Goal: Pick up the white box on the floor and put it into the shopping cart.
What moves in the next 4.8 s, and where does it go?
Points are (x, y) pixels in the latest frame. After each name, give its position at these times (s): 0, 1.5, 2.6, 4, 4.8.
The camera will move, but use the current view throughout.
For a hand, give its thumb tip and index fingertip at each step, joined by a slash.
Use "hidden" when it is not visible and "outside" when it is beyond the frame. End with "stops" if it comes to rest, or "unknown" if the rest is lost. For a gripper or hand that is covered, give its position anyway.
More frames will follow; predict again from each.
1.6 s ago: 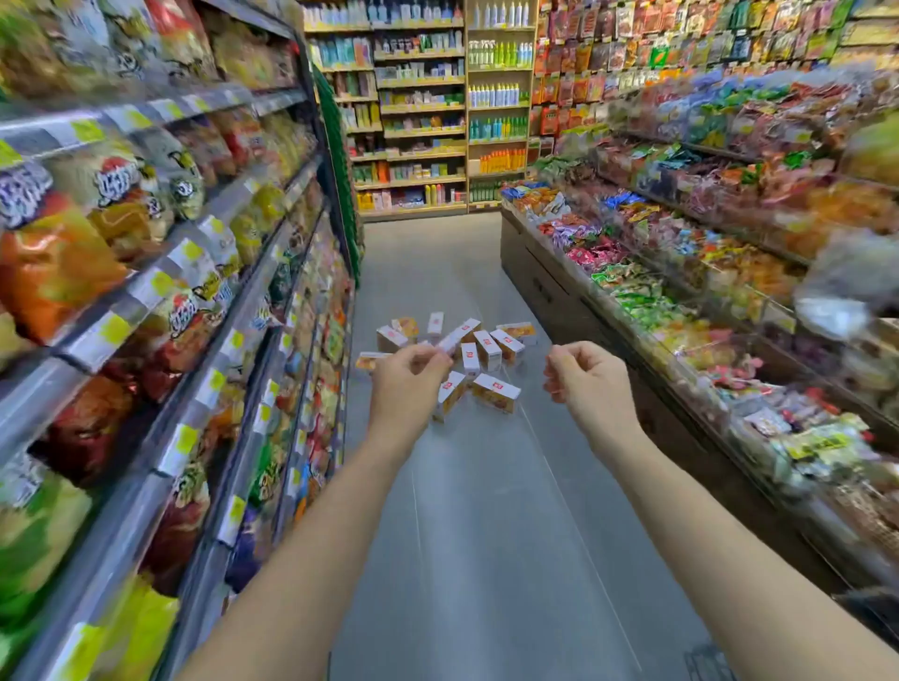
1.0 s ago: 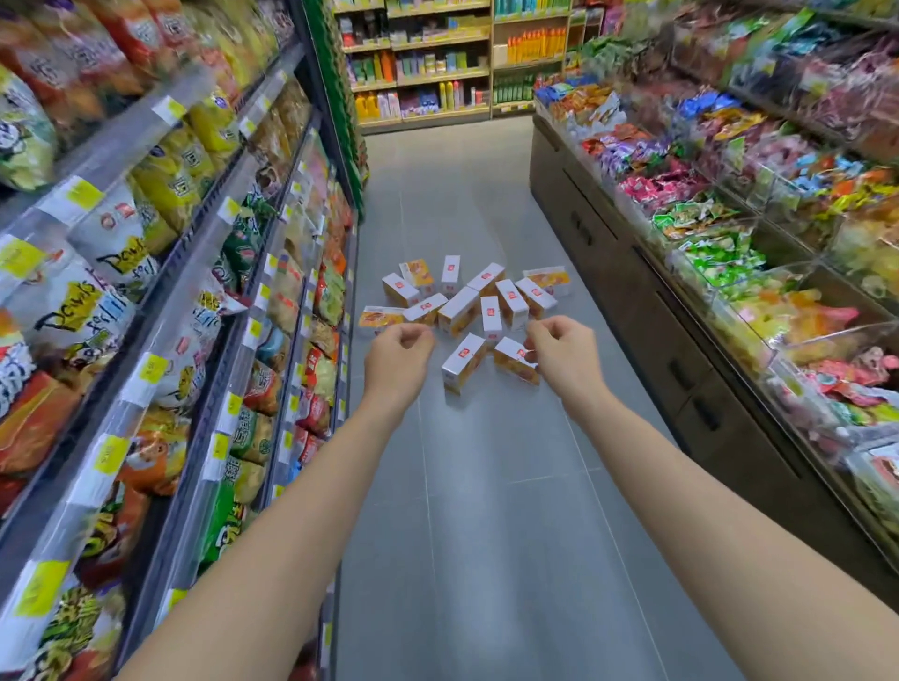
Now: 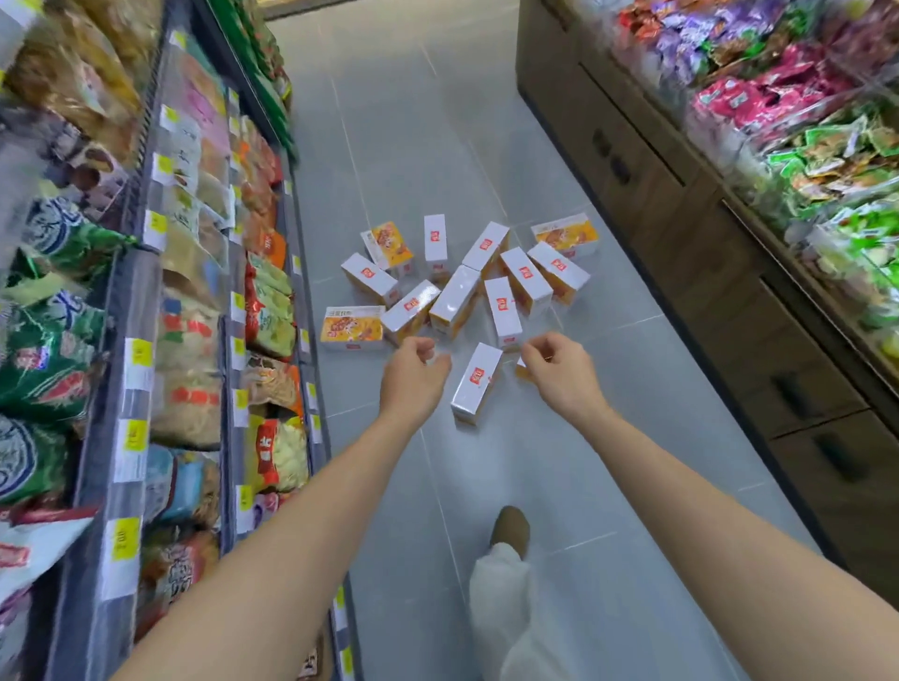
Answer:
white and yellow box with red logo: (476, 382) (481, 369) (602, 173) hidden hidden
left hand: (445, 349)/(433, 340) (477, 395)/(461, 373) (559, 186)/(600, 111) unknown
right hand: (525, 343)/(522, 355) (497, 383)/(480, 352) (605, 191)/(654, 121) unknown

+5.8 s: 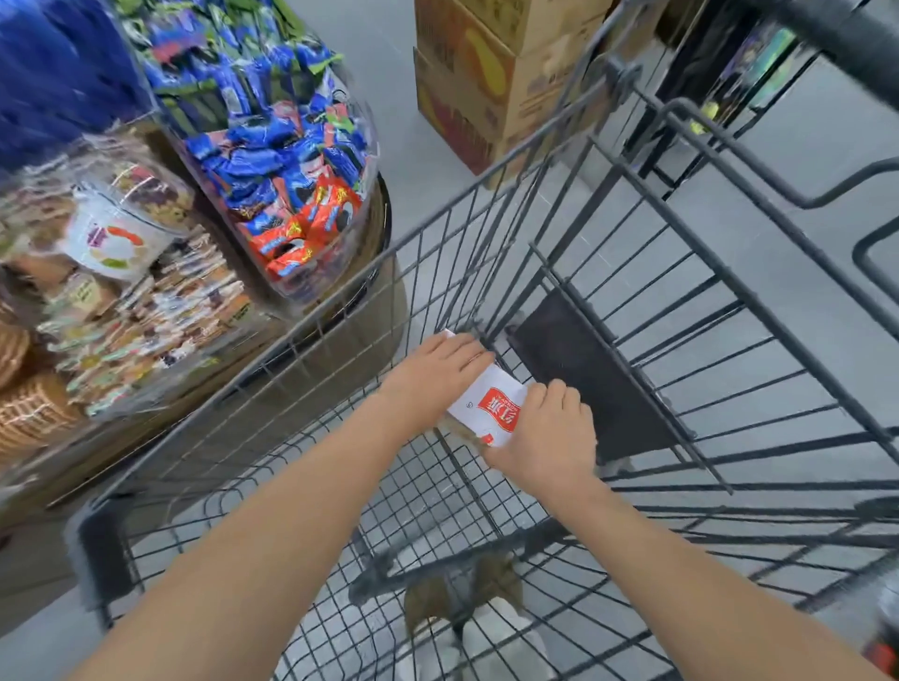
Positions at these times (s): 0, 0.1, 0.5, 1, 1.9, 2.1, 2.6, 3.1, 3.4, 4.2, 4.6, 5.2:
white and yellow box with red logo: (489, 404) (493, 401) (499, 399) (498, 381) (479, 398) stops
left hand: (443, 389)/(491, 343) (452, 380)/(500, 339) (468, 366)/(507, 339) (461, 372)/(475, 325) unknown
right hand: (471, 440)/(535, 404) (474, 429)/(537, 400) (472, 427)/(537, 404) (479, 401)/(529, 381) unknown

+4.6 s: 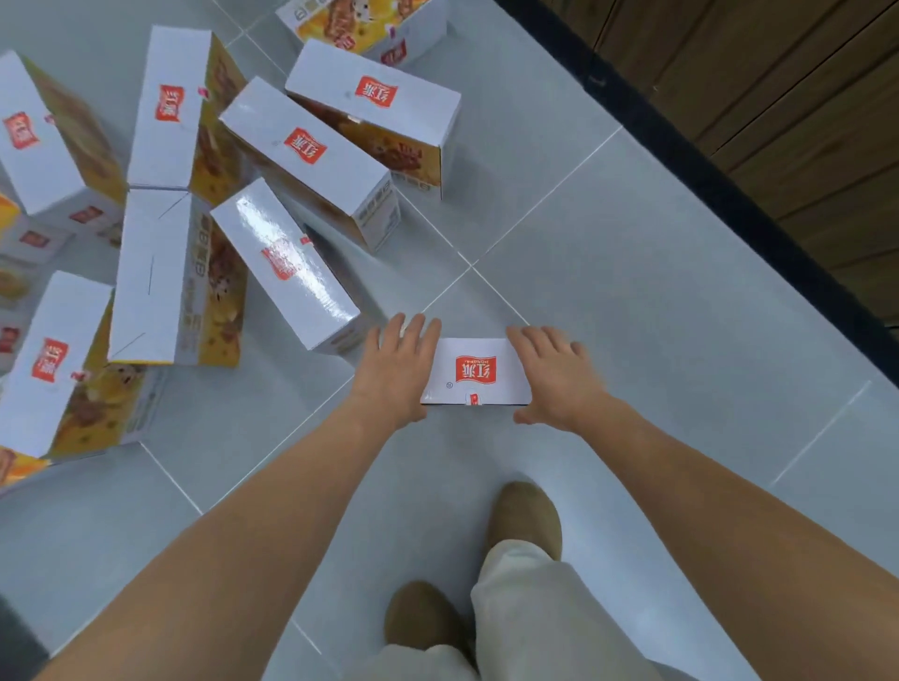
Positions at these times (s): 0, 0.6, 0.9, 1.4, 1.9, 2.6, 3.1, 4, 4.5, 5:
white and yellow box with red logo: (475, 371) (499, 347) (743, 154) hidden hidden hidden hidden hidden hidden hidden
left hand: (425, 407)/(430, 316) (427, 385)/(440, 286) (504, 307)/outside unknown
right hand: (512, 416)/(512, 324) (554, 388)/(555, 287) (894, 316)/outside unknown

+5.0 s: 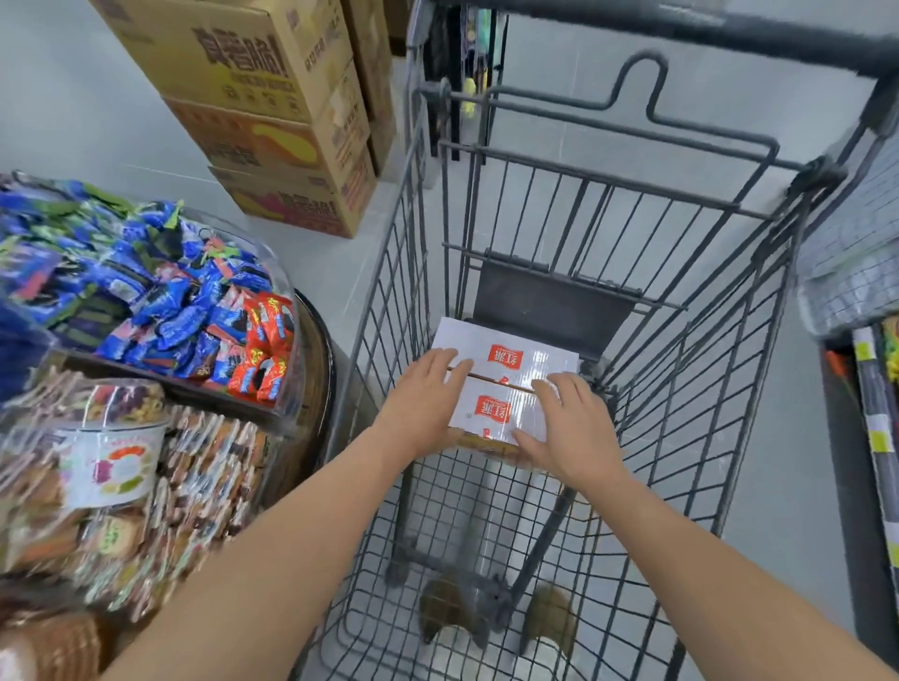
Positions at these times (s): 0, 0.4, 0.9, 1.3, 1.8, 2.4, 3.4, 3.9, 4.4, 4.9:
left hand: (469, 426)/(469, 351) (389, 411)/(361, 341) unknown
right hand: (514, 427)/(536, 383) (452, 381)/(472, 334) unknown

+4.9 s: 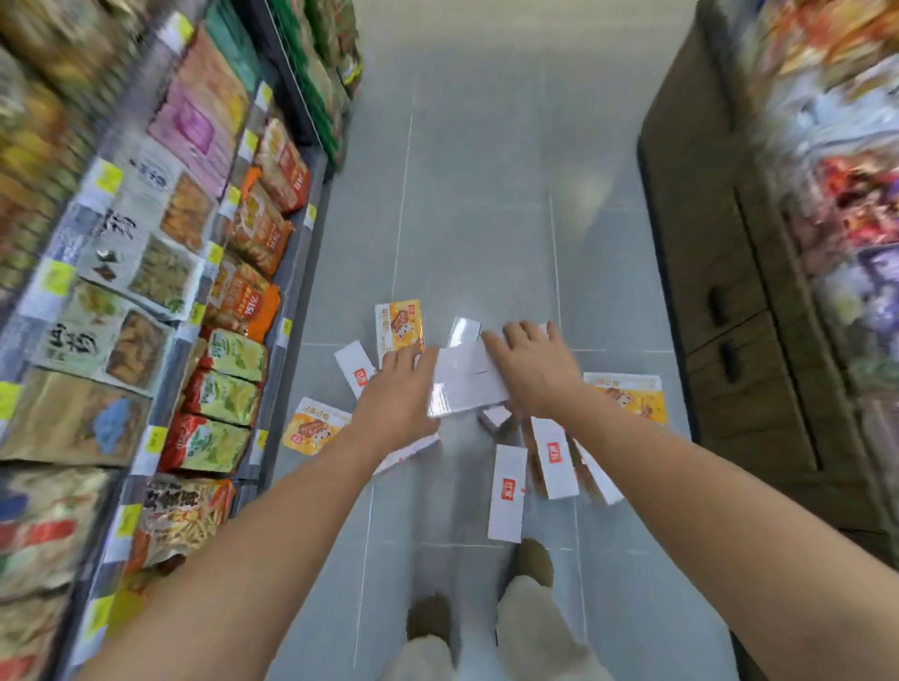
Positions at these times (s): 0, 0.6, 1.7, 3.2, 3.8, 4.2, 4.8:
white and yellow box with plain top: (466, 378) (714, 407) hidden hidden hidden hidden hidden
left hand: (437, 422)/(433, 349) (640, 462)/(723, 293) unknown
right hand: (503, 397)/(487, 332) (767, 491)/(864, 327) unknown

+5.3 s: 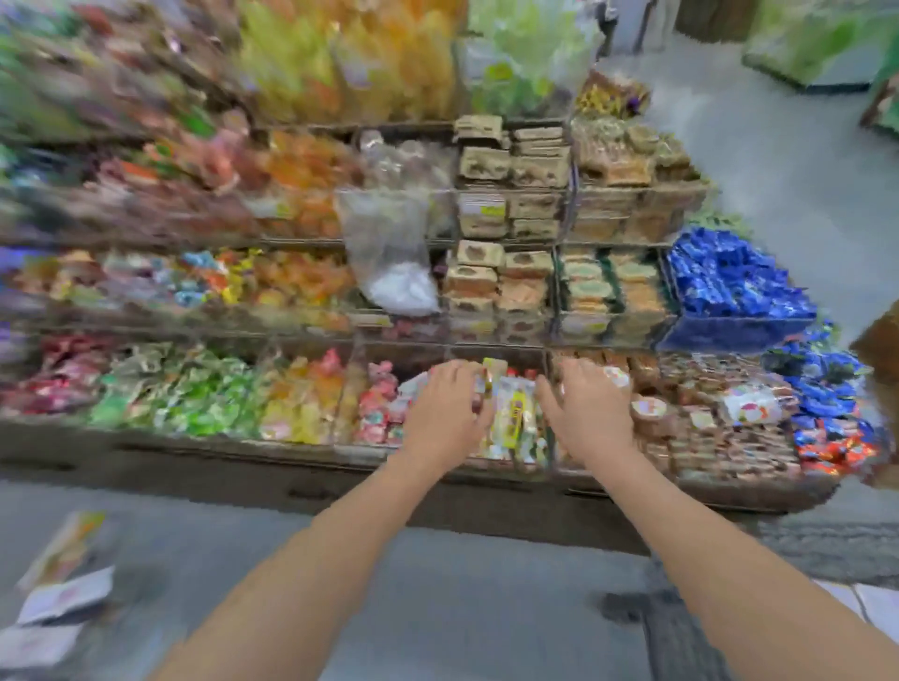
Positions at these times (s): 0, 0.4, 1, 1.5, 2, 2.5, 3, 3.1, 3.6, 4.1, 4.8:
left hand: (490, 399)/(474, 370) (67, 477)/(43, 453) outside outside outside outside outside outside outside outside outside
right hand: (541, 381)/(558, 371) (123, 439)/(139, 421) outside outside outside outside outside outside outside outside outside

